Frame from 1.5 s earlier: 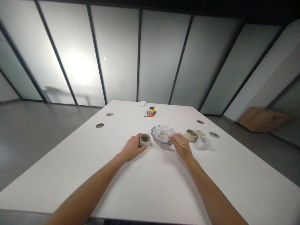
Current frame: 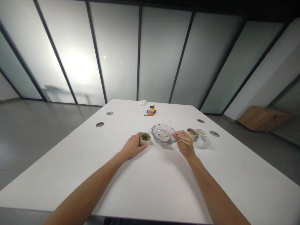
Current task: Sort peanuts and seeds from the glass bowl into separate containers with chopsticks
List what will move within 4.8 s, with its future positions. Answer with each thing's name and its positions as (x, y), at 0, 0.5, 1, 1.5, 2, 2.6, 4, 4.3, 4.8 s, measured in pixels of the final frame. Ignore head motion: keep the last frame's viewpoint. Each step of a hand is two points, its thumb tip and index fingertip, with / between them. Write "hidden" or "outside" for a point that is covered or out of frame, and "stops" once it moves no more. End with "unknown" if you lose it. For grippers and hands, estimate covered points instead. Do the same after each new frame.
pair of wooden chopsticks: (178, 137) (180, 138) (181, 137) (177, 139) (174, 139) (174, 138) (186, 134) (185, 135) (184, 136)
right hand: (174, 135)/(172, 137) (175, 135)/(175, 138) (177, 134)/(176, 137) (172, 136)/(170, 138) (169, 137)/(168, 139) (170, 137)/(169, 139) (180, 131)/(180, 134) (178, 131)/(179, 135) (178, 134)/(177, 137)

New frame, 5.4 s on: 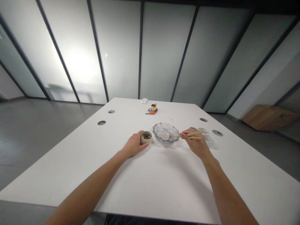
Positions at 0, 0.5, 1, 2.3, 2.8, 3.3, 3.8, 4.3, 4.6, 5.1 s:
pair of wooden chopsticks: (187, 135) (187, 136) (185, 135) (180, 137) (182, 143) (178, 146) (178, 146) (178, 146) (177, 147) (175, 147)
right hand: (180, 133)/(180, 137) (181, 133)/(182, 137) (179, 131)/(177, 135) (175, 132)/(174, 135) (174, 140)/(175, 145) (170, 147)/(171, 149) (170, 146)/(171, 150) (172, 145)/(173, 148) (170, 147)/(171, 151) (169, 148)/(170, 152)

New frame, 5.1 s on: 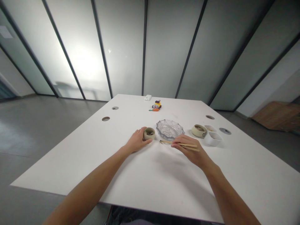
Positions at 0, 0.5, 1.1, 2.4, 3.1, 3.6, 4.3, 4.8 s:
pair of wooden chopsticks: (180, 144) (179, 145) (179, 145) (194, 126) (194, 131) (197, 129) (182, 132) (181, 133)
round beige cup of dark seeds: (150, 134) (149, 134) (149, 134) (149, 139) stops
left hand: (151, 141)/(149, 130) (150, 140)/(149, 129) (150, 141)/(149, 130) (150, 147)/(149, 134) stops
right hand: (173, 145)/(174, 149) (172, 145)/(174, 149) (172, 146)/(172, 149) (184, 125)/(188, 131) (184, 130)/(187, 136) (186, 128)/(188, 133) (174, 131)/(175, 134) (172, 133)/(172, 137)

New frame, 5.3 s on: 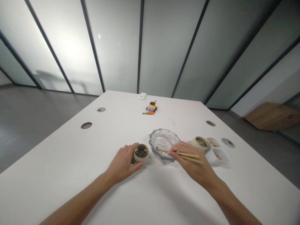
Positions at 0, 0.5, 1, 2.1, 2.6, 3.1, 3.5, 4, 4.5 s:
pair of wooden chopsticks: (180, 154) (178, 152) (179, 153) (179, 151) (183, 152) (184, 152) (184, 151) (187, 152) (184, 153)
left hand: (142, 164)/(141, 146) (142, 163)/(141, 146) (142, 162)/(141, 145) (143, 157)/(142, 142) stops
right hand: (170, 152)/(171, 158) (170, 150)/(171, 153) (172, 152)/(171, 155) (173, 151)/(173, 152) (177, 151)/(176, 151) (180, 150)/(179, 151) (179, 150)/(178, 151) (180, 149)/(178, 150) (177, 151)/(176, 152)

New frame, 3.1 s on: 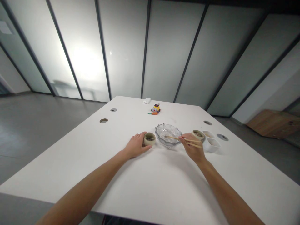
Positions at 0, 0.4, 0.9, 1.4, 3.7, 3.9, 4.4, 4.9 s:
pair of wooden chopsticks: (184, 140) (184, 139) (186, 139) (184, 140) (227, 138) (225, 137) (207, 138) (180, 134)
round beige cup of dark seeds: (150, 139) (149, 139) (149, 139) (150, 139) (184, 157) (198, 151) (200, 147) (202, 144)
left hand: (150, 147)/(148, 135) (150, 147)/(148, 135) (150, 147)/(148, 135) (150, 147)/(149, 135) (186, 168)/(180, 150) (199, 161)/(193, 147) (198, 146)/(195, 143) unknown
right hand: (180, 137)/(179, 140) (179, 138)/(179, 140) (180, 137)/(179, 139) (178, 139)/(178, 141) (230, 131)/(219, 134) (231, 132)/(219, 133) (206, 134)/(200, 135) (176, 135)/(173, 136)

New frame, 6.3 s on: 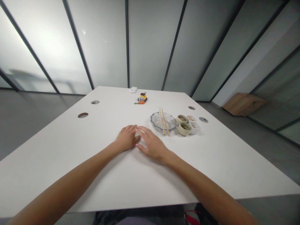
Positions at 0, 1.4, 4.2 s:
left hand: (139, 136)/(140, 129) (139, 139)/(137, 130) (133, 134)/(132, 135)
right hand: (138, 145)/(135, 130) (144, 156)/(139, 139) (140, 156)/(139, 146)

